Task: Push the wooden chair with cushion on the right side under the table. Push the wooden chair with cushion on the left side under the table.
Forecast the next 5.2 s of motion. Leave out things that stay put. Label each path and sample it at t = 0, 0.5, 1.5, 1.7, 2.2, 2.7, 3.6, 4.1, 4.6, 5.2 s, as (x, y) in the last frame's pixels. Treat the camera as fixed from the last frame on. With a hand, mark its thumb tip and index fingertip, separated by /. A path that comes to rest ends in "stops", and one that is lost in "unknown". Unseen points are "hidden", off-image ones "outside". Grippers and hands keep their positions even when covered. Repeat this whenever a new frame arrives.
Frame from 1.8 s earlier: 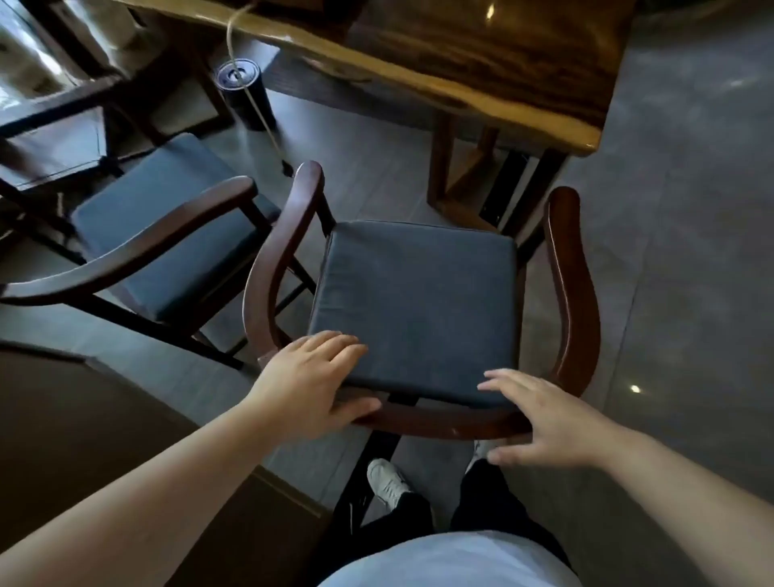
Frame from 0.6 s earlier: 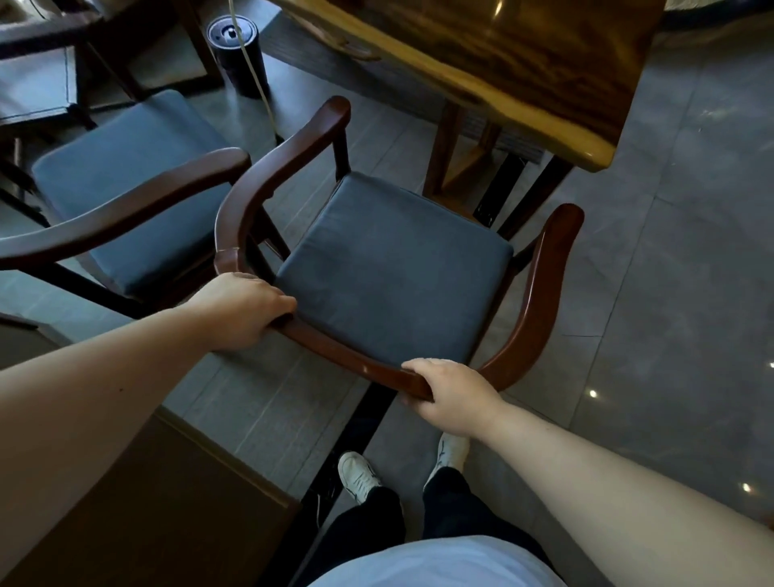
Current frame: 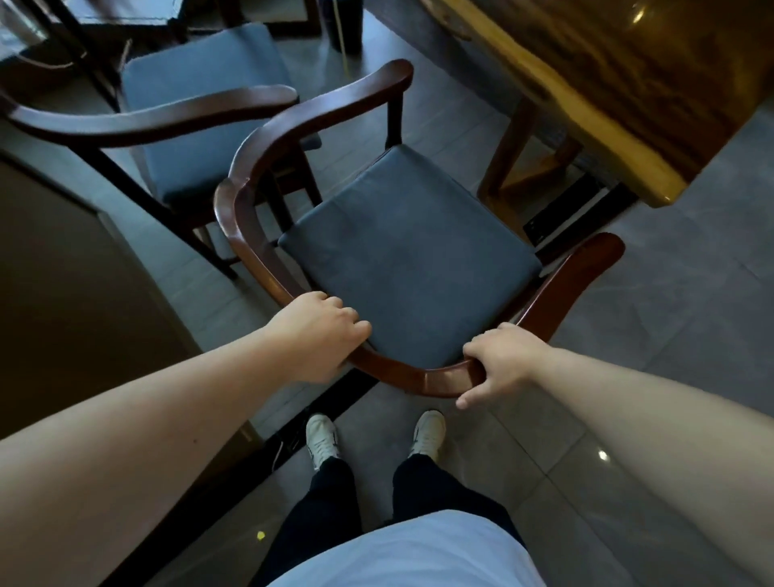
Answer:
wooden armchair with blue cushion: (409, 254) (430, 251) (432, 244) (428, 242) (433, 231) (433, 221) (436, 213) stops
left hand: (343, 355)/(349, 341) (394, 357)/(388, 349) (324, 304)/(345, 261) (322, 291)/(341, 278) (306, 234)/(325, 238) (304, 214)/(318, 212) (188, 158)/(187, 104) (120, 128)/(111, 80) (58, 93)/(56, 53) (29, 125)/(41, 116)
right hand: (453, 405)/(475, 369) (482, 342)/(510, 349) (418, 329)/(430, 303) (396, 347)/(412, 307) (410, 322)/(393, 294) (378, 298)/(377, 279) (254, 162)/(264, 98) (194, 126)/(187, 70) (127, 113)/(127, 71) (132, 148)/(131, 125)

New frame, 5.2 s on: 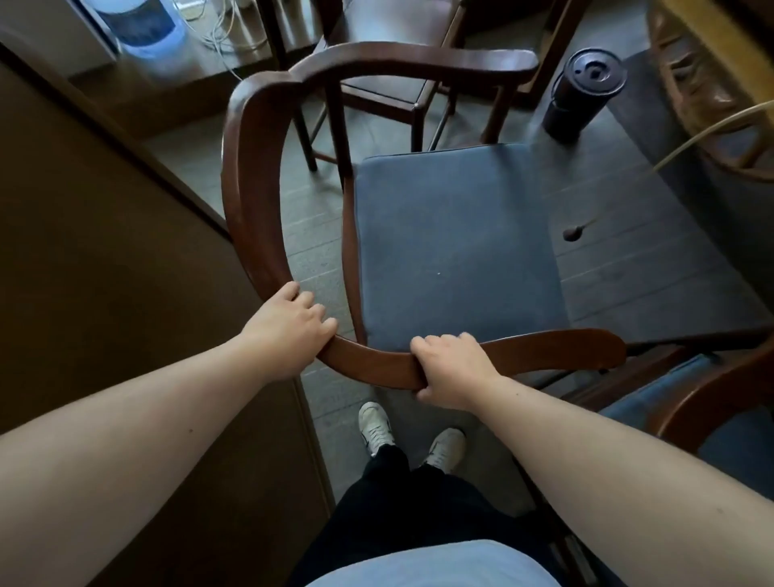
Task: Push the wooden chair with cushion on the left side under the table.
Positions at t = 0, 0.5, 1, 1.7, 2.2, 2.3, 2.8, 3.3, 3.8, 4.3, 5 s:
wooden armchair with blue cushion: (457, 252) (475, 253) (494, 257) (489, 257) (502, 259) (509, 255) (510, 251) (517, 230) (523, 221) (541, 227) (543, 238)
left hand: (315, 344)/(326, 324) (399, 371)/(396, 361) (446, 402)/(450, 377) (342, 276)/(353, 262) (395, 308)/(396, 292) (409, 316)/(414, 297) (360, 255)/(376, 238) (369, 179)/(382, 164) (408, 203)/(418, 193) (455, 242)/(461, 219) (469, 257)/(475, 240)
right hand: (416, 392)/(421, 358) (504, 410)/(497, 373) (556, 433)/(550, 387) (450, 423)/(463, 402) (532, 443)/(533, 423) (557, 440)/(555, 422) (468, 385)/(476, 348) (435, 306)/(452, 292) (477, 329)/(490, 319) (550, 360)/(562, 346) (553, 378)/(565, 366)

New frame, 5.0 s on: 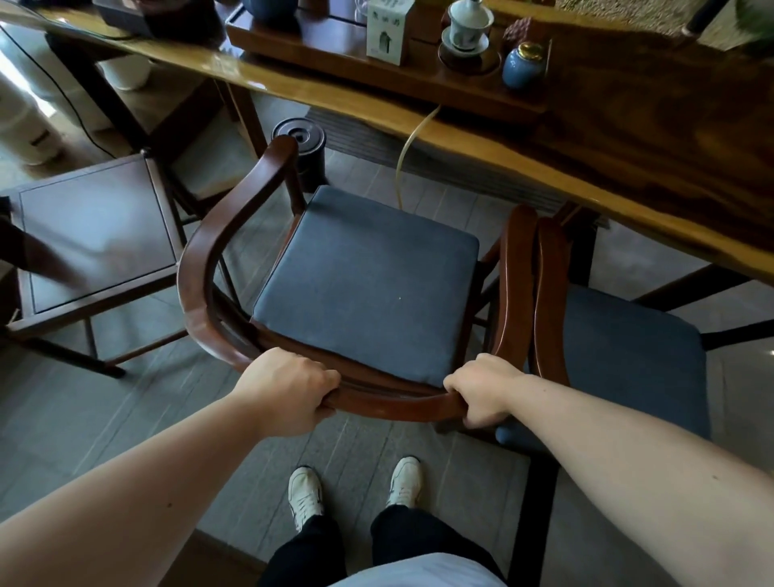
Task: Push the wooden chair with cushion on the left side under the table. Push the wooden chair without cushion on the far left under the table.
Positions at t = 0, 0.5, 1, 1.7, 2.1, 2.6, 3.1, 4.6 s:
wooden chair without cushion: (94, 236) (94, 236) (94, 236) (94, 236) (94, 236) (94, 236) (92, 231) (170, 231)
left hand: (334, 405)/(326, 385) (343, 402)/(325, 348) (131, 369)/(90, 309) outside outside outside outside outside
right hand: (464, 420)/(463, 402) (402, 414)/(382, 352) (231, 324)/(182, 258) (38, 263)/(12, 213) outside outside outside (26, 257)/(51, 245)

